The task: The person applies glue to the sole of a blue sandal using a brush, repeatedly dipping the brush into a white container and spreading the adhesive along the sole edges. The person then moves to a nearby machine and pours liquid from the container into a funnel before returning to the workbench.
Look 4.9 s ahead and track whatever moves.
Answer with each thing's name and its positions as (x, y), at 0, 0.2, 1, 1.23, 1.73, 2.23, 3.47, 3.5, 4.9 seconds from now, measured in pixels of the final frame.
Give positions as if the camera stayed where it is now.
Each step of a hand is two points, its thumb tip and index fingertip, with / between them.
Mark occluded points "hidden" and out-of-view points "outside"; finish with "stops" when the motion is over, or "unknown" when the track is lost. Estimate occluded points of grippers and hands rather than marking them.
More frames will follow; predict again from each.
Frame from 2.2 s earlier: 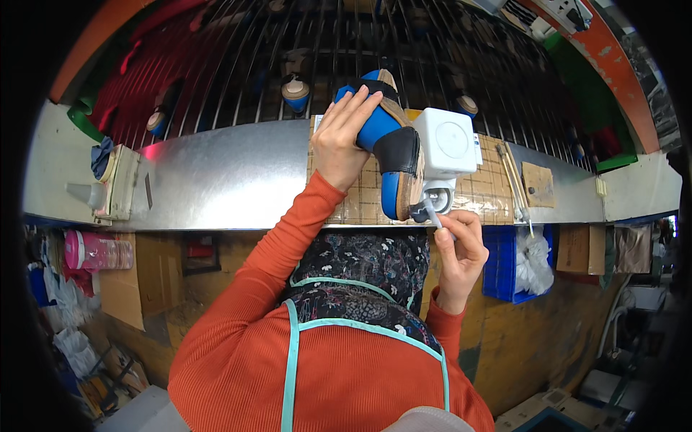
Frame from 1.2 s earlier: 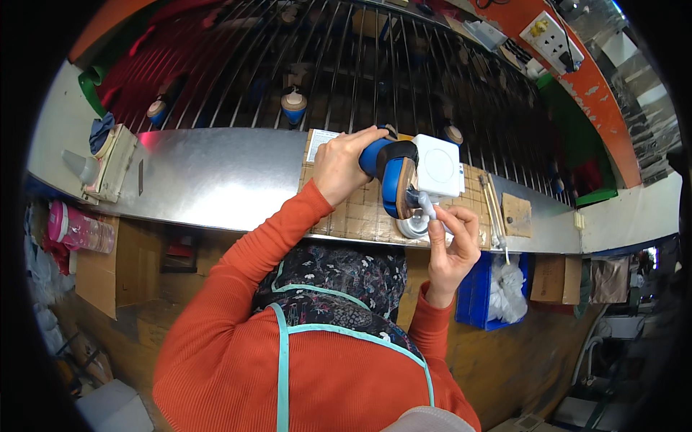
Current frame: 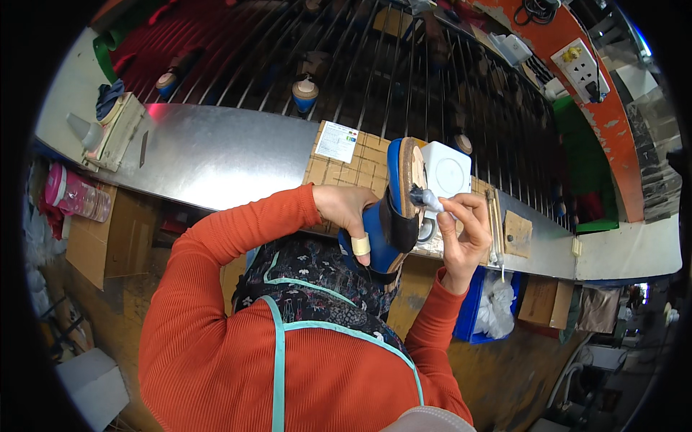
blue sandal with black straps: (394, 216) (390, 221) (362, 220) (340, 189) (304, 179) (375, 209) (375, 204) (375, 205) (373, 191)
white glue brush: (435, 202) (432, 209) (432, 252) (438, 241) (434, 240) (438, 227) (413, 202) (414, 203) (400, 208)
left hand: (357, 263)/(387, 235) (360, 269)/(389, 248) (353, 248)/(395, 222) (312, 170)/(367, 153) (272, 132)/(338, 157) (365, 182)/(381, 197) (368, 195)/(377, 194) (368, 192)/(377, 193) (365, 161)/(376, 182)
right hand: (435, 212)/(440, 198) (434, 215)/(437, 202) (434, 256)/(437, 248) (442, 249)/(444, 246) (441, 249)/(442, 248) (440, 240)/(449, 231) (418, 214)/(425, 199) (417, 216)/(425, 201) (406, 221)/(413, 208)

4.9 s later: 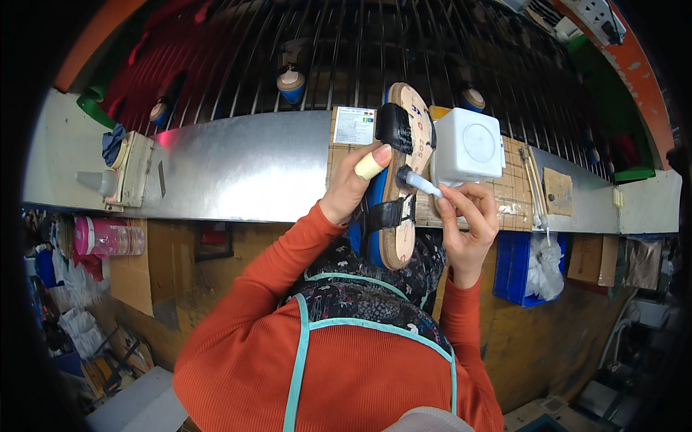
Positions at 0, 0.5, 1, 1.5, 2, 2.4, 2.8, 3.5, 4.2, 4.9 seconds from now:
blue sandal with black straps: (397, 175) (401, 164) (402, 159) (385, 164) (381, 165) (382, 160) (379, 170) (367, 221) (375, 171) (393, 180)
white glue brush: (428, 188) (429, 201) (430, 221) (433, 231) (425, 210) (423, 213) (426, 211) (381, 211) (388, 235) (421, 205)
left hand: (379, 146)/(399, 162) (384, 130)/(400, 142) (391, 121)/(410, 131) (373, 137)/(386, 135) (380, 145)/(378, 133) (375, 134)/(384, 132) (377, 118)/(395, 129) (364, 187)/(400, 213) (348, 128)/(388, 136) (382, 150)/(401, 157)
right hand: (438, 201)/(442, 186) (439, 211)/(442, 197) (443, 227)/(446, 212) (441, 239)/(443, 228) (435, 225)/(439, 211) (434, 224)/(436, 210) (435, 218)/(438, 205) (397, 210)/(390, 196) (404, 246)/(405, 233) (431, 217)/(436, 206)

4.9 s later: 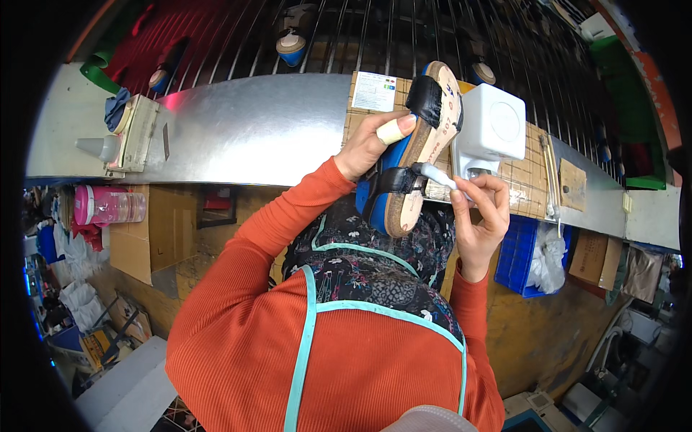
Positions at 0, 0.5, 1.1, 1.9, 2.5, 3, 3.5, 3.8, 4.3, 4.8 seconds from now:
blue sandal with black straps: (414, 149) (415, 142) (400, 136) (365, 67) (427, 134) (424, 146) (422, 156) (417, 152) (399, 135) (467, 151)
white glue brush: (442, 178) (429, 203) (454, 142) (505, 195) (516, 140) (505, 148) (509, 161) (493, 165) (522, 206) (546, 190)
left hand: (406, 116)/(423, 127) (403, 110)/(423, 124) (368, 104)/(413, 102) (307, 40)/(393, 35) (425, 116)/(435, 95) (427, 133)/(450, 120) (430, 144)/(453, 125) (430, 134)/(440, 108) (418, 131)/(408, 77) (477, 188)/(479, 152)
right hand: (451, 192)/(458, 180) (441, 206)/(444, 193) (461, 163)/(469, 149) (504, 207)/(503, 190) (515, 159)/(527, 146) (510, 162)/(523, 149) (520, 168)/(528, 152) (506, 173)/(514, 158) (524, 212)/(501, 202) (503, 219)/(511, 184)

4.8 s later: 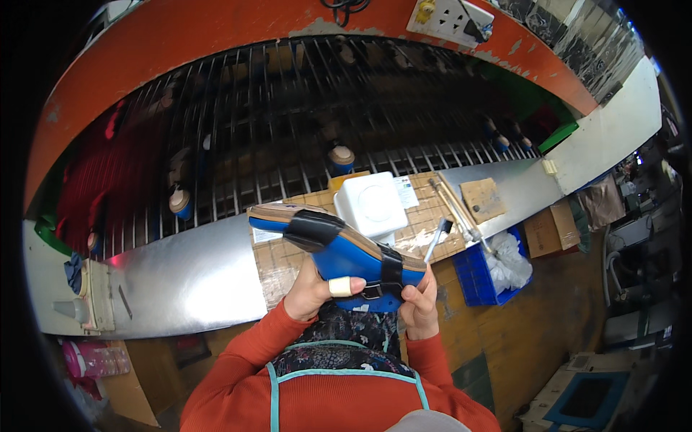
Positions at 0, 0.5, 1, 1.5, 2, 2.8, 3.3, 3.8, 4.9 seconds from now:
blue sandal with black straps: (344, 255) (455, 161) (440, 142) (424, 145) stops
blue sandal with black straps: (498, 139) (498, 139) (498, 139) (498, 139) (495, 139) (489, 137) (498, 145) (323, 312) (238, 291)
white glue brush: (436, 240) (500, 196) (461, 138) (509, 147) (510, 143) (490, 123) (549, 150) (428, 281) (420, 276)
left hand: (361, 282)/(359, 245) (283, 269)/(262, 245) (195, 306)/(170, 314) (170, 318)/(168, 328) (165, 328)/(173, 326) (189, 322)/(196, 314) (221, 311)/(186, 307) (310, 337)/(336, 287) (216, 335)/(211, 267)
right hand: (403, 289)/(405, 250) (489, 182)/(483, 175) (436, 152)/(455, 146) (489, 144)/(501, 150) (490, 146)/(504, 147) (483, 148)/(495, 134) (513, 150)/(533, 156) (406, 290)/(412, 291) (372, 248)/(410, 218)

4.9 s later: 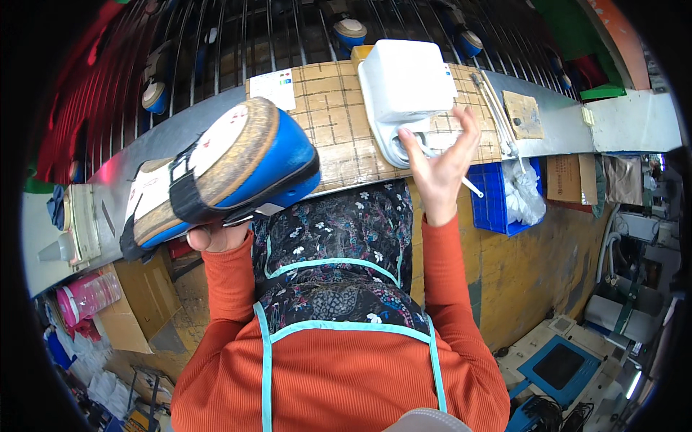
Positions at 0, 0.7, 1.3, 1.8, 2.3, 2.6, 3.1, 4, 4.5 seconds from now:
blue sandal with black straps: (222, 178) (225, 155) (355, 59) (360, 63) (353, 63) (281, 134) (292, 126) (284, 134) (287, 137)
white glue brush: (460, 177) (438, 154) (430, 142) (428, 133) (427, 147) (438, 160) (405, 134) (376, 77) (388, 87)
left hand: (190, 242)/(192, 152) (185, 220)/(202, 136) (270, 66)/(349, 41) (299, 68)/(349, 38) (296, 72)/(332, 40) (328, 130)/(279, 70) (323, 112)/(283, 93) (314, 135)/(305, 126) (318, 133)/(309, 126)
right hand: (403, 132)/(458, 103) (417, 132)/(444, 118) (431, 149)/(433, 141) (435, 141)/(434, 134) (438, 146)/(434, 150) (439, 158)/(432, 159) (419, 156)/(430, 135) (395, 111)/(407, 89) (413, 108)/(419, 89)

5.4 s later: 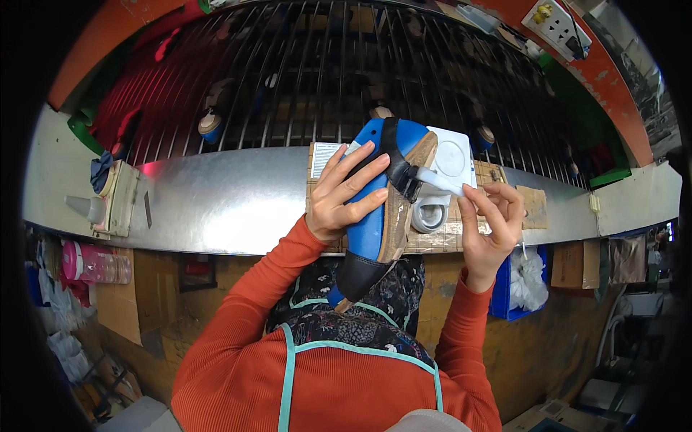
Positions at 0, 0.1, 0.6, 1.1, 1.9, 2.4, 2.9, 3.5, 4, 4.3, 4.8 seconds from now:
blue sandal with black straps: (383, 207) (381, 205) (378, 202) (374, 202) (373, 189) (368, 179) (364, 175) (358, 178) (354, 172) stops
white glue brush: (444, 184) (433, 198) (423, 201) (426, 193) (416, 207) (411, 219) (407, 218) (410, 222) (394, 244) (396, 221) (398, 225)
left hand: (380, 196)/(385, 186) (379, 197)/(385, 187) (377, 194)/(383, 188) (374, 194)/(380, 189) (371, 177)/(375, 170) (366, 162)/(369, 152) (362, 163)/(355, 154) (375, 174)/(333, 153) (373, 167)/(332, 144) (364, 165)/(341, 149) (358, 159)/(342, 141)
right hand: (451, 203)/(457, 189) (446, 212)/(452, 199) (435, 225)/(444, 212) (436, 211)/(447, 199) (435, 219)/(438, 204) (423, 231)/(430, 217) (426, 231)/(434, 216) (425, 225)/(431, 211) (405, 255)/(410, 242) (407, 240)/(414, 227) (407, 236)/(415, 222)

